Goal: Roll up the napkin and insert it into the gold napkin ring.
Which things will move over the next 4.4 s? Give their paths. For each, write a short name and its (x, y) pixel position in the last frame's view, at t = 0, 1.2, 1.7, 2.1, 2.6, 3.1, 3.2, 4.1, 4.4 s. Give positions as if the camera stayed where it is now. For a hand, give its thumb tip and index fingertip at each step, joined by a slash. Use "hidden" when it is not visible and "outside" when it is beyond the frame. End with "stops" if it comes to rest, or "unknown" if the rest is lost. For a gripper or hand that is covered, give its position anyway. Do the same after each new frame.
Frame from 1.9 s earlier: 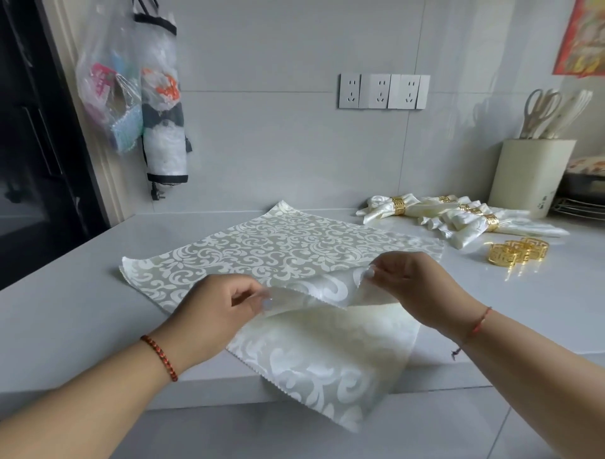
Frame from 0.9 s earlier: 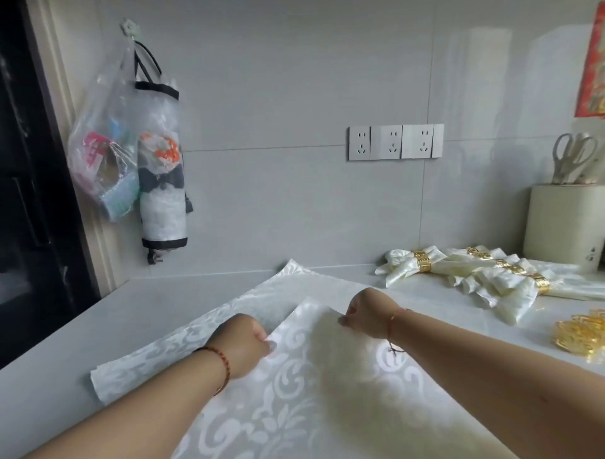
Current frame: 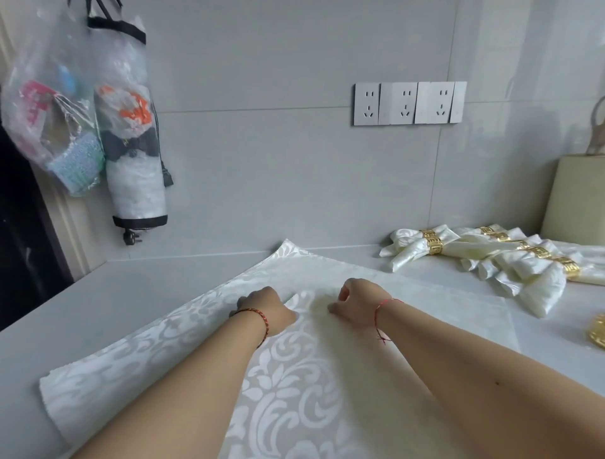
white patterned napkin: (317, 383) (323, 400) (320, 407) (319, 408) (320, 418) (323, 421) (324, 423) (327, 438) (326, 432)
left hand: (298, 313)/(279, 315) (307, 324)/(288, 320) (303, 331)/(283, 336) (305, 340)/(298, 323) (280, 350)/(291, 352) (300, 365)/(297, 346) (300, 365)/(296, 344) (293, 376)/(283, 379) (296, 378)/(289, 363)
right hand: (331, 307)/(346, 312) (323, 321)/(331, 317) (330, 328)/(336, 330) (328, 339)/(332, 325) (351, 334)/(340, 343) (342, 362)/(336, 340) (342, 361)/(338, 342) (353, 370)/(353, 363) (351, 369)/(348, 353)

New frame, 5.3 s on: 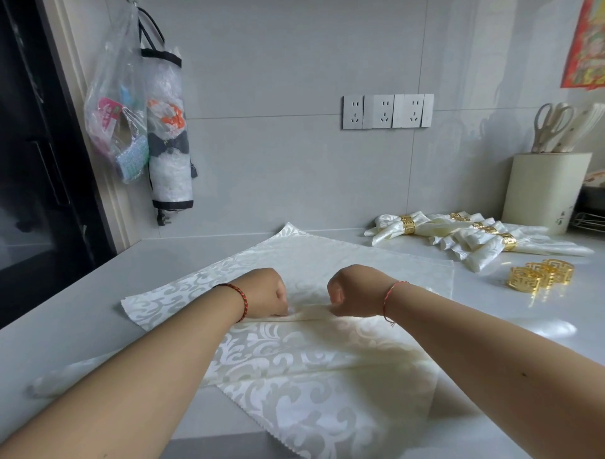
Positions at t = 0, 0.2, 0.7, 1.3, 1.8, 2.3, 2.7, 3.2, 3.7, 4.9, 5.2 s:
white patterned napkin: (312, 343) (312, 343) (313, 340) (311, 338) (314, 349) (315, 345) (315, 339) (320, 349) (321, 345) (326, 357) (310, 359)
left hand: (291, 308)/(280, 312) (292, 318)/(288, 306) (291, 315)/(288, 306) (288, 319)/(280, 312) (280, 323)/(271, 331) (292, 336)/(289, 317) (284, 333)/(286, 323) (298, 339)/(283, 336) (300, 346)/(297, 333) (311, 371)/(340, 337) (291, 383)/(315, 355)
right hand: (331, 305)/(342, 306) (326, 309)/(332, 299) (330, 312)/(333, 300) (339, 305)/(333, 301) (346, 315)/(348, 316) (336, 326)/(337, 310) (347, 320)/(346, 315) (342, 333)/(342, 323) (343, 338)/(350, 325) (342, 363)/(332, 352) (333, 401)/(316, 351)

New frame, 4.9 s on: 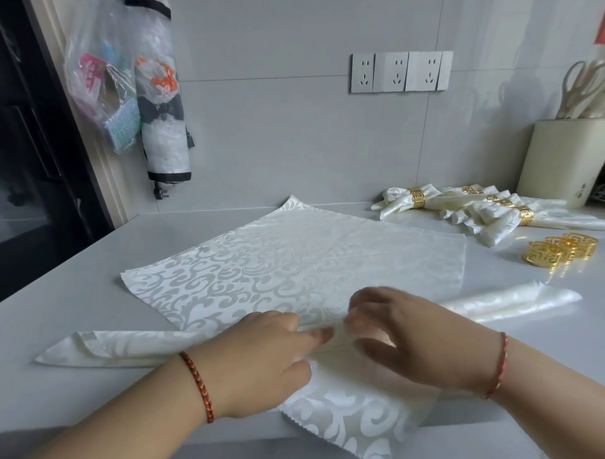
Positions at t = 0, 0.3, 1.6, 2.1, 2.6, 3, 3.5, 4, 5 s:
white patterned napkin: (336, 335) (320, 338) (282, 350) (309, 358) (349, 322) (358, 322) (375, 337) (386, 341) (409, 336)
left hand: (320, 349)/(350, 314) (301, 363)/(324, 333) (251, 344)/(260, 356) (271, 354)/(265, 355) (340, 292)/(325, 301) (333, 295)/(319, 324) (366, 315)/(350, 327) (365, 330)/(353, 339) (401, 399)/(372, 341)
right hand: (353, 342)/(341, 330) (346, 383)/(325, 328) (317, 360)/(285, 347) unknown

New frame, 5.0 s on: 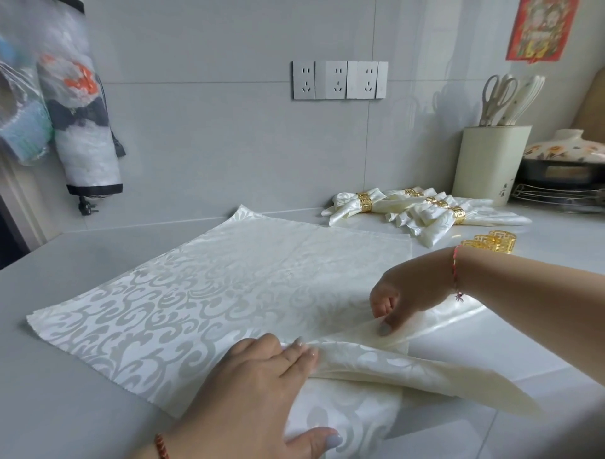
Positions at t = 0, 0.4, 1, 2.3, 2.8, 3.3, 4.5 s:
white patterned napkin: (350, 350) (355, 351) (357, 351) (321, 365) (321, 354) (345, 325) (255, 261)
gold napkin ring: (475, 247) (475, 247) (475, 247) (475, 247) (475, 247) (475, 247) (373, 218)
left hand: (337, 424)/(314, 359) (338, 423)/(316, 361) (312, 422)/(319, 368) (324, 356)/(308, 342) (320, 351)/(323, 323) (353, 324)/(352, 314) (245, 279)/(262, 257)
right hand: (374, 333)/(384, 325) (375, 318)/(400, 322) (419, 315)/(396, 331) (323, 348)/(340, 338) (331, 341)/(333, 317) (361, 315)/(349, 283) (373, 213)/(369, 205)

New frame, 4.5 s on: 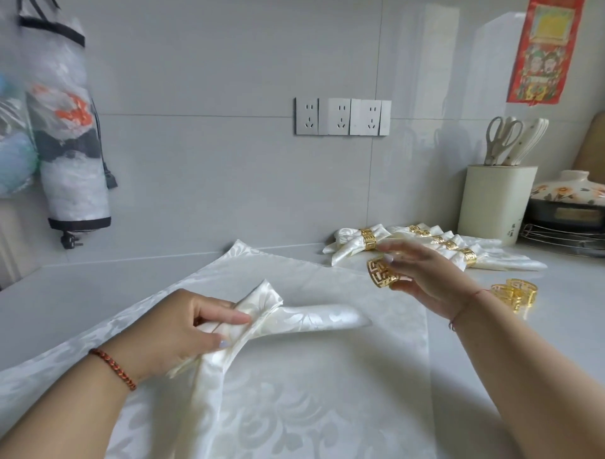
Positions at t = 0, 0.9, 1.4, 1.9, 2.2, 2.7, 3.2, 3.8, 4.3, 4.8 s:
white patterned napkin: (248, 324) (252, 332) (259, 346) (265, 362) (269, 368) (275, 357) (280, 346) (280, 350) (285, 339) (282, 349)
gold napkin ring: (383, 272) (349, 321) (305, 339) (304, 341) (299, 348) (296, 337) (299, 329) (291, 334) (279, 339) (279, 349)
left hand: (236, 346)/(257, 320) (236, 354)/(259, 327) (243, 364)/(280, 332) (245, 386)/(290, 352) (250, 389)/(290, 358) (261, 375)/(278, 354) (267, 370)/(261, 342) (306, 338)/(289, 349) (292, 342)/(284, 343) (296, 357)/(292, 348)
right hand: (381, 262)/(376, 253) (355, 342)/(353, 304) (304, 358)/(318, 323) (307, 354)/(316, 319) (306, 363)/(308, 323) (301, 324)/(304, 311) (306, 306)/(313, 327) (300, 308)/(309, 329) (326, 289)/(330, 307) (303, 314)/(305, 292)

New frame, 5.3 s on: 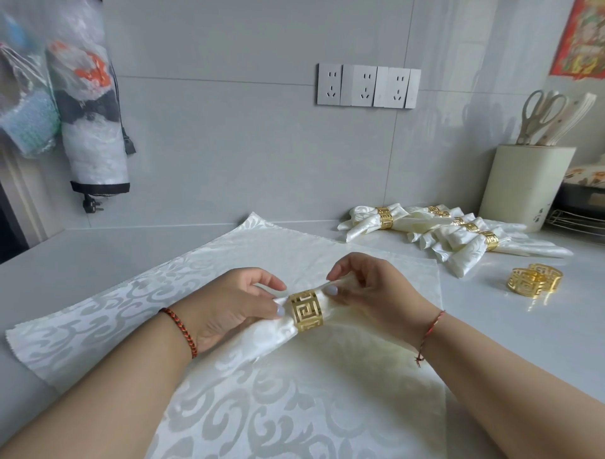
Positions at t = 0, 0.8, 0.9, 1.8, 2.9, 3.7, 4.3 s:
white patterned napkin: (302, 312) (317, 292) (319, 288) (399, 222) (394, 221) (398, 233) (398, 233)
gold napkin ring: (305, 310) (322, 287) (325, 284) (402, 221) (395, 220) (399, 230) (399, 230)
left hand: (285, 320)/(287, 294) (285, 308)/(280, 268) (285, 306)/(280, 262) (361, 234)/(357, 222) (370, 224)/(371, 219) (300, 329)/(296, 303) (259, 444)/(283, 364)
right hand: (323, 289)/(330, 283) (345, 263)/(346, 268) (348, 260)/(346, 266) (415, 221)/(424, 219) (425, 216)/(414, 216) (326, 316)/(327, 304) outside

